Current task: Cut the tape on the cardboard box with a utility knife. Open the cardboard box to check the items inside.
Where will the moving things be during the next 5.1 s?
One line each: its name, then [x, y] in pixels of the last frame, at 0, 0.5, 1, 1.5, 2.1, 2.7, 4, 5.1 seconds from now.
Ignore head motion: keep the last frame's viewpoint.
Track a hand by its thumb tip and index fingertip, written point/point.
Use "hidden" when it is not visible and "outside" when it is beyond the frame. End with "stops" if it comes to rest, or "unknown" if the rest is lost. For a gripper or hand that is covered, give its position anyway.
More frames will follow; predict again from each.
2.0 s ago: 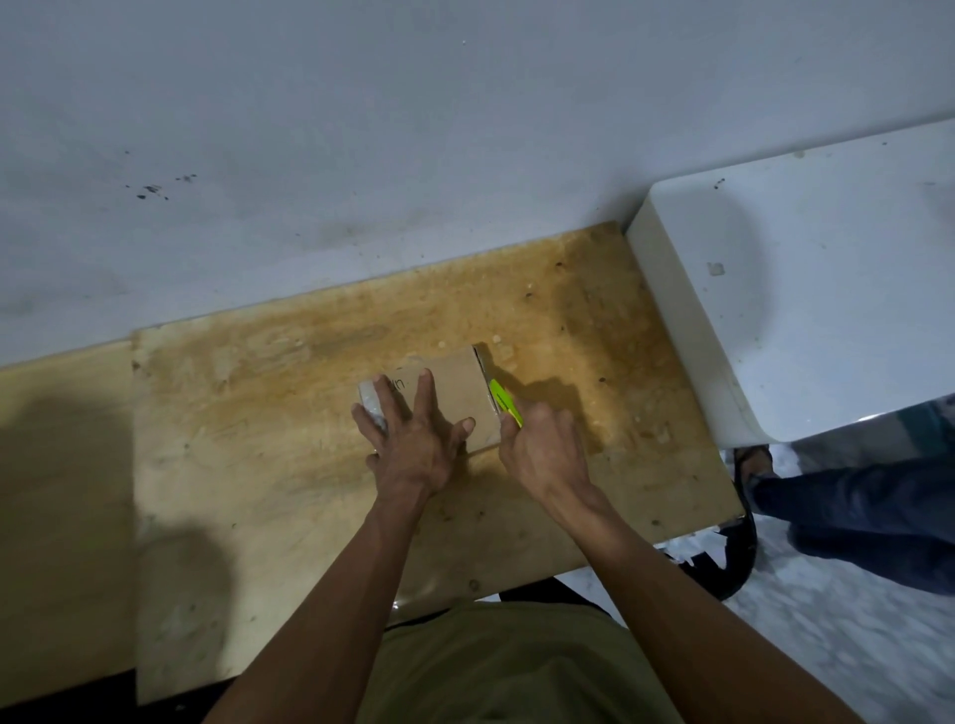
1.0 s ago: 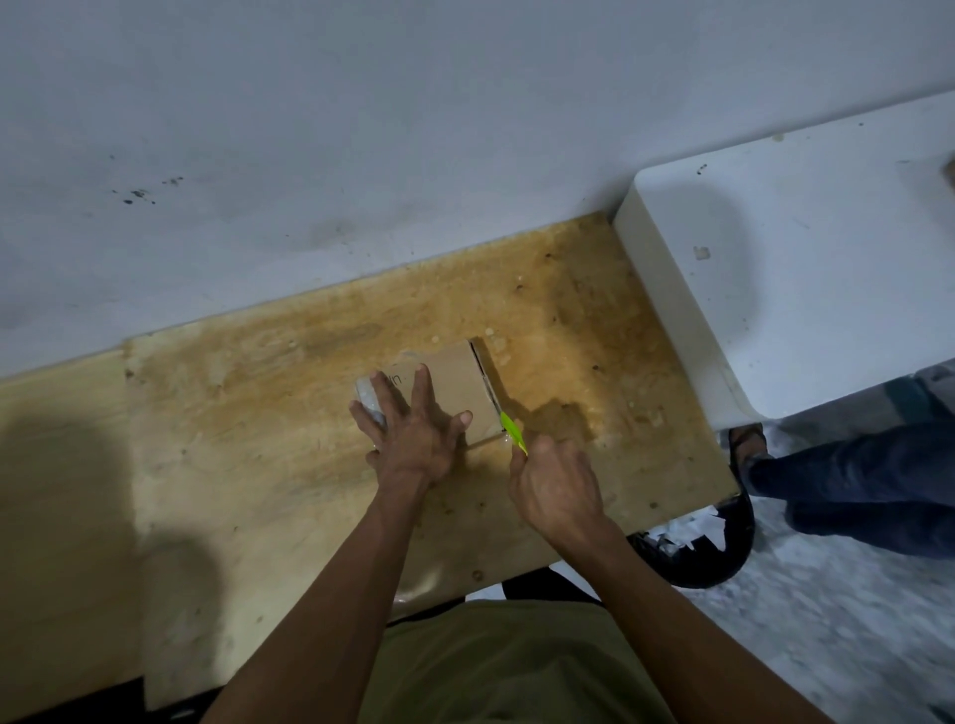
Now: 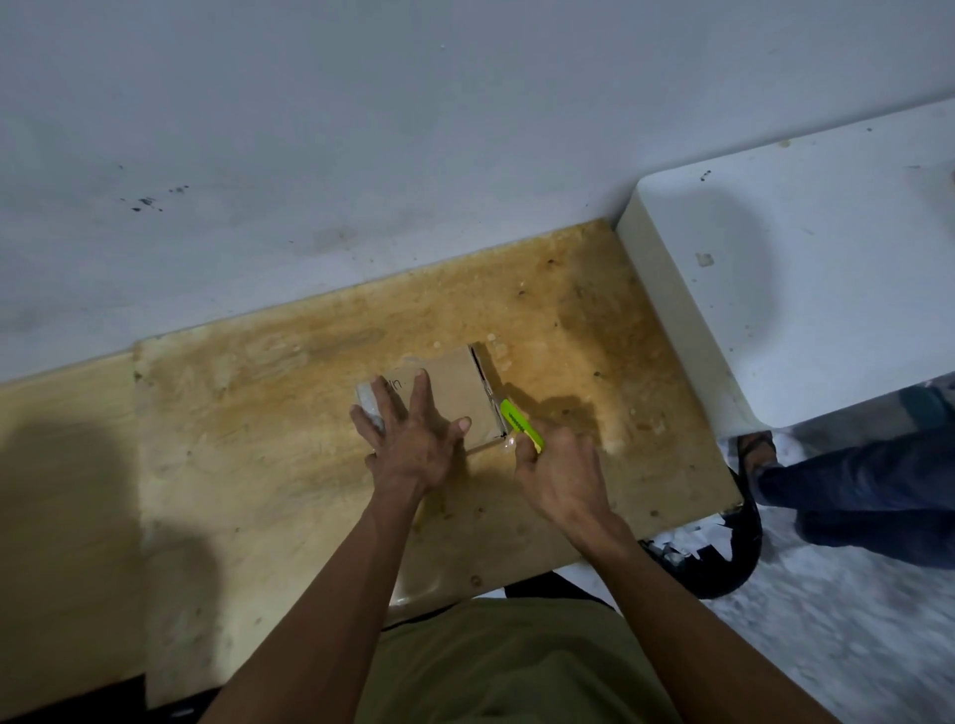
small brown cardboard box: [428, 405] [428, 406] [428, 405] [429, 406] [434, 405] [436, 410] [439, 446] [426, 394]
lime green utility knife: [527, 430] [516, 414] [510, 407] [510, 422] [559, 413] [565, 385] [564, 397] [564, 397]
left hand: [467, 418]/[421, 373] [467, 419]/[422, 373] [467, 419]/[422, 373] [467, 418]/[421, 373] [468, 421]/[422, 373] [470, 424]/[417, 376] [388, 478]/[359, 446] [394, 376]/[365, 348]
right hand: [526, 429]/[524, 427] [514, 416]/[516, 418] [507, 406]/[512, 408] [515, 426]/[519, 431] [562, 412]/[560, 438] [565, 393]/[567, 385] [516, 431]/[502, 408] [459, 375]/[445, 345]

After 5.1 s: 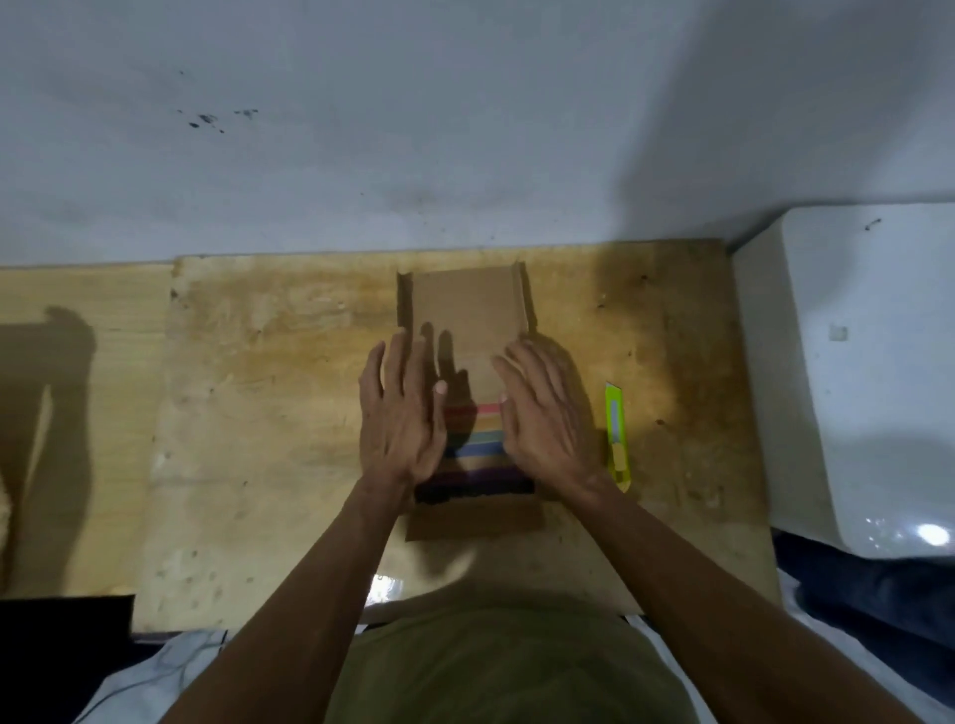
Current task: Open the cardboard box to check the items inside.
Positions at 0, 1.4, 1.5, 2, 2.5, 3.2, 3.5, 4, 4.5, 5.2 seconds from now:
small brown cardboard box: [469, 406] [458, 436] [458, 434] [461, 437] [460, 428] stops
left hand: [439, 380]/[414, 337] [404, 441]/[367, 406] [421, 444]/[379, 406] [446, 464]/[422, 422] [410, 437]/[397, 400] [423, 384]/[399, 350] [406, 387]/[396, 351] [420, 388]/[413, 362] [418, 377]/[413, 357] [419, 399]/[408, 364]
right hand: [510, 395]/[503, 356] [532, 433]/[542, 401] [522, 441]/[527, 412] [497, 470]/[505, 431] [516, 410]/[529, 379] [484, 375]/[498, 337] [501, 376]/[501, 345] [496, 371]/[495, 351] [489, 358]/[484, 353] [477, 374]/[485, 357]

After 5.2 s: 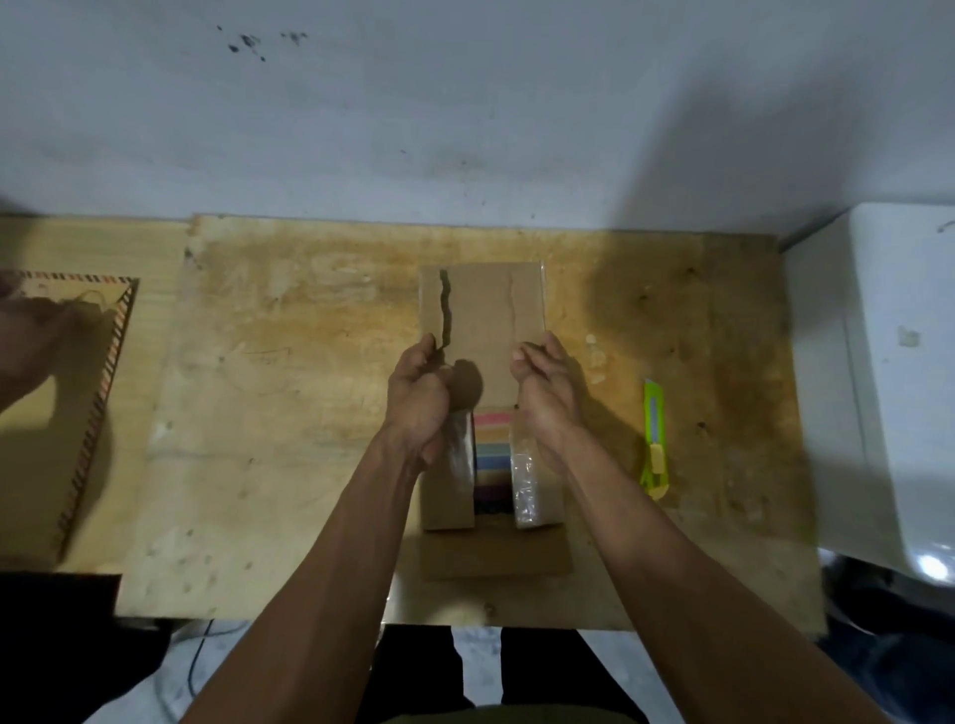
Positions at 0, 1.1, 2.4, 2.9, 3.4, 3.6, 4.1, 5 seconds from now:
small brown cardboard box: [488, 415] [489, 415] [497, 481] [496, 506] [500, 522] [503, 532] [499, 541] [493, 534]
left hand: [448, 379]/[436, 342] [423, 347]/[425, 333] [415, 420]/[430, 422] [417, 445]/[423, 423] [426, 451]/[419, 425] [420, 458]/[407, 445] [423, 470]/[401, 445] [419, 462]/[405, 447]
right hand: [514, 356]/[520, 340] [555, 346]/[542, 331] [581, 410]/[558, 404] [567, 433]/[549, 431] [554, 436]/[563, 426] [555, 444]/[565, 436] [559, 461]/[557, 439] [555, 459]/[554, 446]

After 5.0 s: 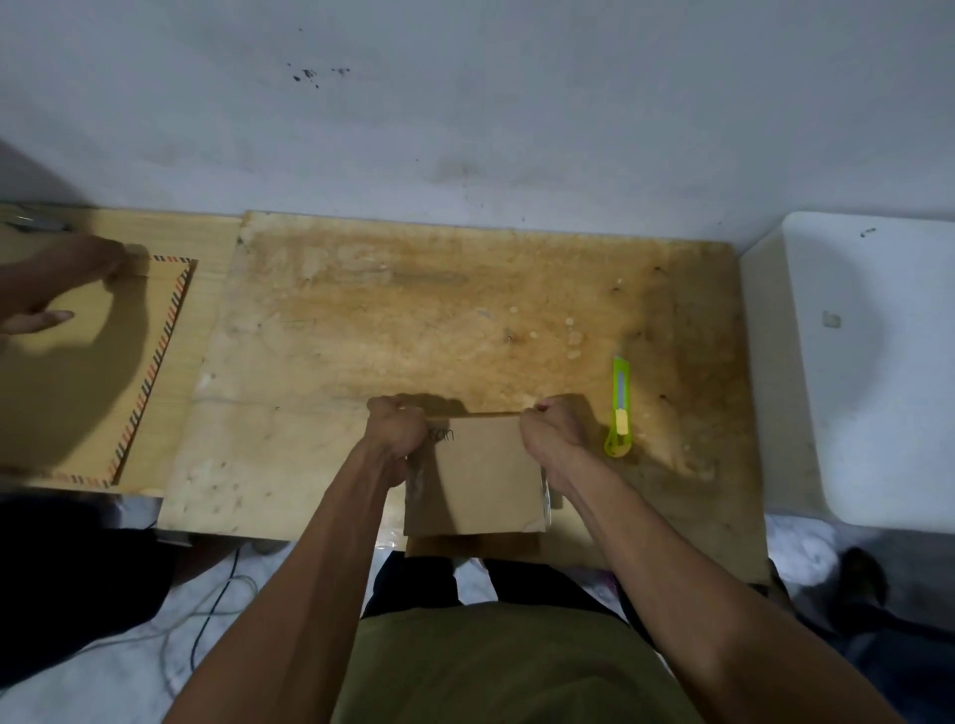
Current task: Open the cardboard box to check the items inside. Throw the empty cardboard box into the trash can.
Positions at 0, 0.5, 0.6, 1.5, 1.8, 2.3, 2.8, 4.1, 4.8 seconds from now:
small brown cardboard box: [476, 476] [475, 491] [477, 495] [468, 467] [464, 439] [464, 438] [465, 438] [444, 441] [606, 583]
left hand: [416, 411]/[406, 403] [417, 427]/[409, 410] [415, 430]/[408, 413] [451, 440]/[433, 401] [448, 416]/[429, 378] [449, 420]/[428, 382] [450, 419]/[429, 379] [420, 415]/[402, 364] [593, 554]/[587, 493]
right hand: [530, 412]/[532, 405] [530, 442]/[517, 437] [531, 443]/[520, 437] [499, 445]/[508, 418] [487, 426]/[509, 390] [483, 426]/[508, 391] [482, 430]/[507, 391] [485, 414]/[509, 378] [664, 585]/[697, 563]

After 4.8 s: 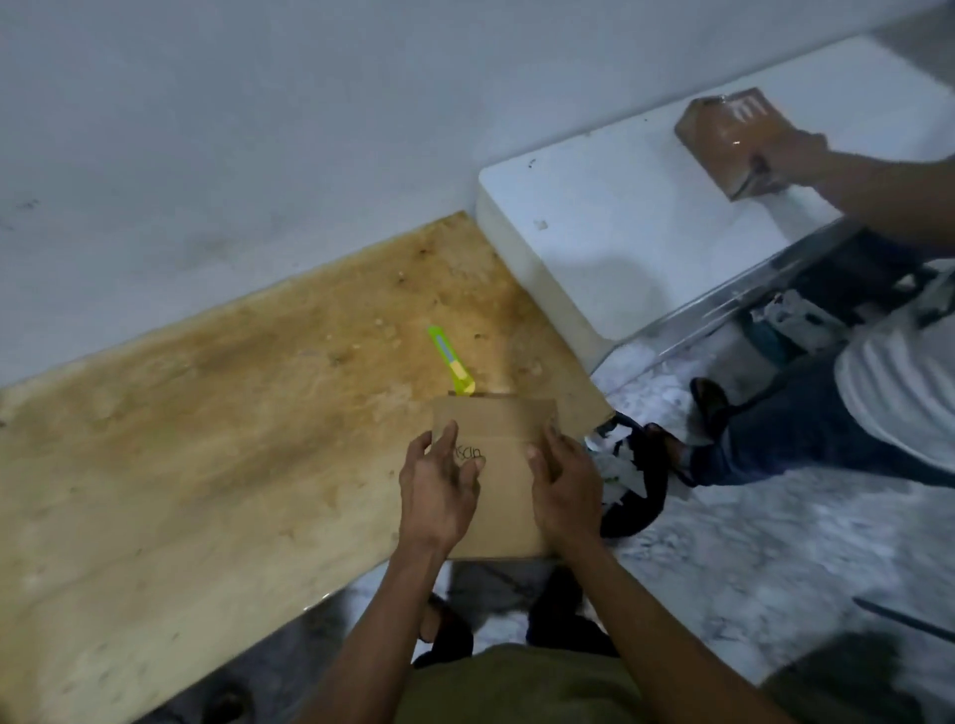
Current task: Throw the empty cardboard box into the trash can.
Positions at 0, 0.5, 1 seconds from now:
small brown cardboard box: [497, 476] [659, 512] [630, 499]
left hand: [474, 460]/[448, 424] [652, 497]/[623, 455] [627, 481]/[606, 453]
right hand: [531, 447]/[546, 420] [692, 508]/[713, 479] [659, 504]/[663, 487]

